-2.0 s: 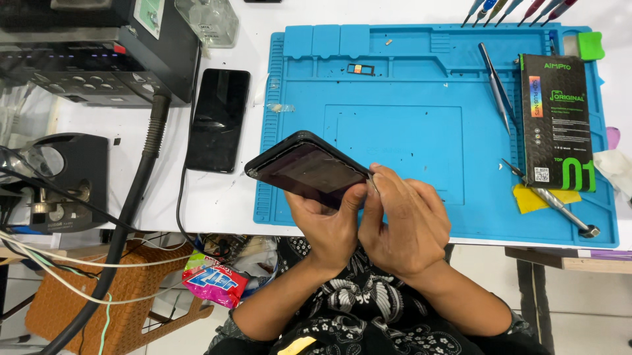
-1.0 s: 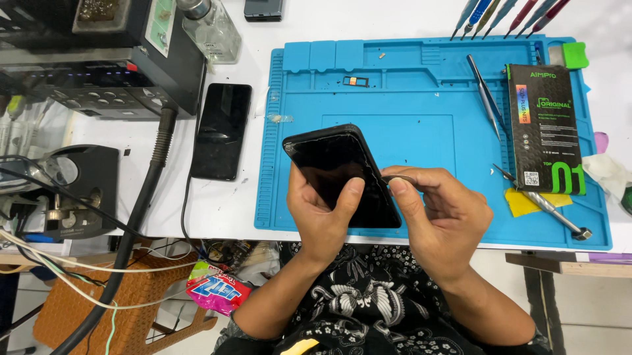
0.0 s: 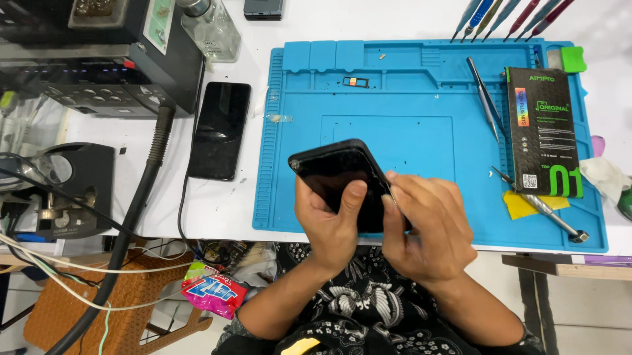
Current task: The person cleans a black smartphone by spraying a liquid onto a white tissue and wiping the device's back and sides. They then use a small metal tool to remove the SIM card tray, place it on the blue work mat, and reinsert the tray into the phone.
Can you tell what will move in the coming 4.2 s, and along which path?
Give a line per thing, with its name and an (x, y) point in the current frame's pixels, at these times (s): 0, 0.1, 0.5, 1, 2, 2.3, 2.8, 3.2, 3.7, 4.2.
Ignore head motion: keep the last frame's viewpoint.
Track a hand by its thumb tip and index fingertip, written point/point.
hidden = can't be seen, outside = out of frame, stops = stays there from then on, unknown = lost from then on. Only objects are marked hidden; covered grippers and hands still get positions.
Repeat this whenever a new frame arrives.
black smartphone with textured back: (346, 183) (345, 181) (370, 200) (357, 198) (372, 206) (370, 207) (372, 209) (371, 215) (379, 220) (380, 219)
thin metal opening pick: (389, 191) (440, 231) (422, 188) (411, 197) (432, 187) (433, 184) (441, 186) (442, 200) (452, 209) (445, 216)
left hand: (358, 182)/(334, 167) (351, 183)/(330, 161) (380, 201)/(360, 166) (382, 213)/(350, 193) (390, 212)/(368, 184) (389, 215)/(355, 169) (390, 220)/(363, 193) (385, 229)/(360, 205) (391, 239)/(369, 214) (391, 236)/(371, 213)
right hand: (397, 204)/(400, 202) (429, 229)/(433, 214) (423, 194)/(423, 195) (413, 200)/(413, 196) (434, 191)/(430, 191) (435, 190)/(432, 190) (441, 191)/(435, 192) (441, 205)/(433, 204) (462, 207)/(449, 210) (447, 214)/(439, 218)

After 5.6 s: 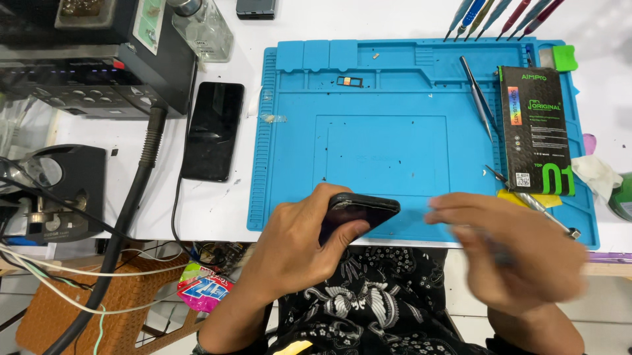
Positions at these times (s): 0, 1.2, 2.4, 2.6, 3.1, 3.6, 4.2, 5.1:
black smartphone with textured back: (355, 213) (363, 210) (368, 216) (365, 210) (333, 216) (335, 216) (336, 221) (353, 220)
thin metal opening pick: hidden (385, 198) hidden hidden hidden (412, 204) (412, 207) (412, 212)
left hand: (365, 232)/(351, 208) (370, 235)/(355, 217) (369, 240)/(353, 224) (364, 239)/(348, 224) (360, 214)/(364, 218) (339, 217)/(362, 225) (348, 222)/(366, 228) (352, 240)/(330, 227)
right hand: (453, 219)/(448, 216) (388, 205)/(387, 207) (390, 211)/(388, 212) (390, 212)/(388, 211) (424, 206)/(418, 204) (417, 209)/(412, 209) (411, 220)/(415, 212) (413, 215)/(413, 208)

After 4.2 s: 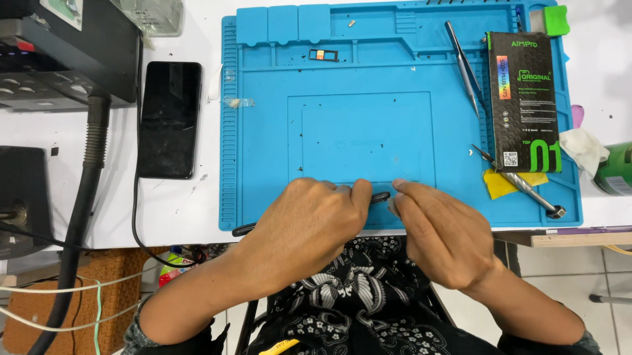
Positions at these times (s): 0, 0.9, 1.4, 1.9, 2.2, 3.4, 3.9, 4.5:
black smartphone with textured back: (314, 213) (333, 210) (317, 180) (290, 166) (286, 176) (273, 195) (307, 186) (331, 190)
thin metal opening pick: (397, 194) (396, 200) (431, 186) (380, 193) (379, 209) (359, 213) (404, 154) (413, 155)
left hand: (327, 213)/(348, 219) (333, 231)/(308, 220) (304, 202)/(285, 177) (261, 156)/(244, 125) (259, 169)/(221, 132) (263, 213)/(226, 187) (277, 159)/(275, 125) (308, 158)/(310, 130)
right hand: (395, 210)/(399, 201) (397, 203)/(397, 196) (428, 182)/(423, 179) (380, 196)/(374, 191) (376, 211)/(375, 207) (363, 221)/(363, 206) (407, 163)/(396, 151) (427, 162)/(418, 156)

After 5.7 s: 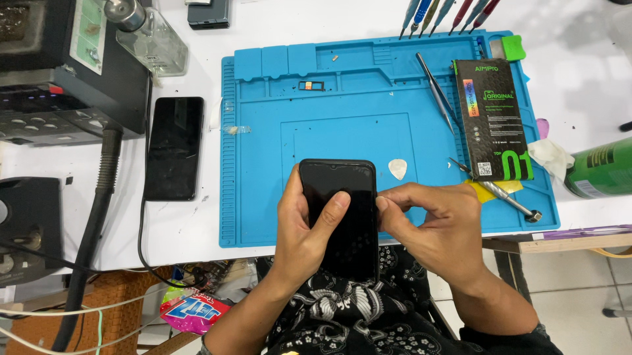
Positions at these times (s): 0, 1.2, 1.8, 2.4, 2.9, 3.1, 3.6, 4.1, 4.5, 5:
black smartphone with textured back: (341, 219) (336, 231) (365, 170) (372, 181) (381, 176) (374, 178) (355, 181) (353, 183) (364, 180) (362, 177)
left hand: (346, 198)/(341, 181) (337, 202)/(335, 176) (372, 208)/(333, 132) (411, 280)/(385, 205) (389, 264)/(371, 202) (375, 264)/(361, 204) (350, 260)/(343, 196) (334, 174)/(333, 134) (329, 164)/(335, 134) (322, 160)/(331, 134)
right hand: (379, 203)/(372, 217) (430, 182)/(421, 171) (351, 252)/(376, 150) (400, 243)/(357, 170) (415, 226)/(376, 171) (405, 222)/(369, 169) (363, 241)/(362, 164) (351, 261)/(366, 172) (355, 252)/(366, 173) (354, 241)/(359, 170)

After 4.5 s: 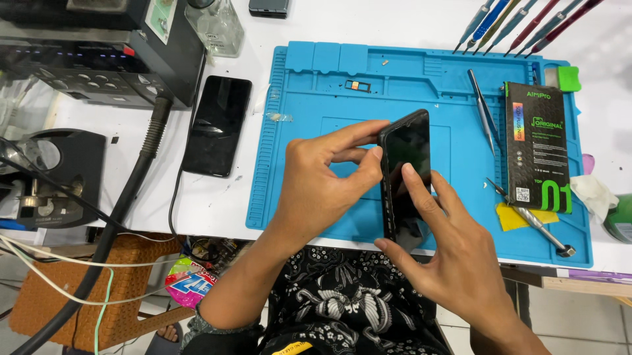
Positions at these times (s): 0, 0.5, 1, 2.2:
black smartphone with textured back: (406, 179) (404, 177) (397, 176) (373, 165)
left hand: (378, 157)/(388, 129) (370, 153)/(384, 128) (354, 153)/(371, 133) (366, 194)/(357, 124)
right hand: (380, 250)/(407, 174) (380, 239)/(399, 169) (378, 238)/(391, 173) (374, 246)/(394, 163)

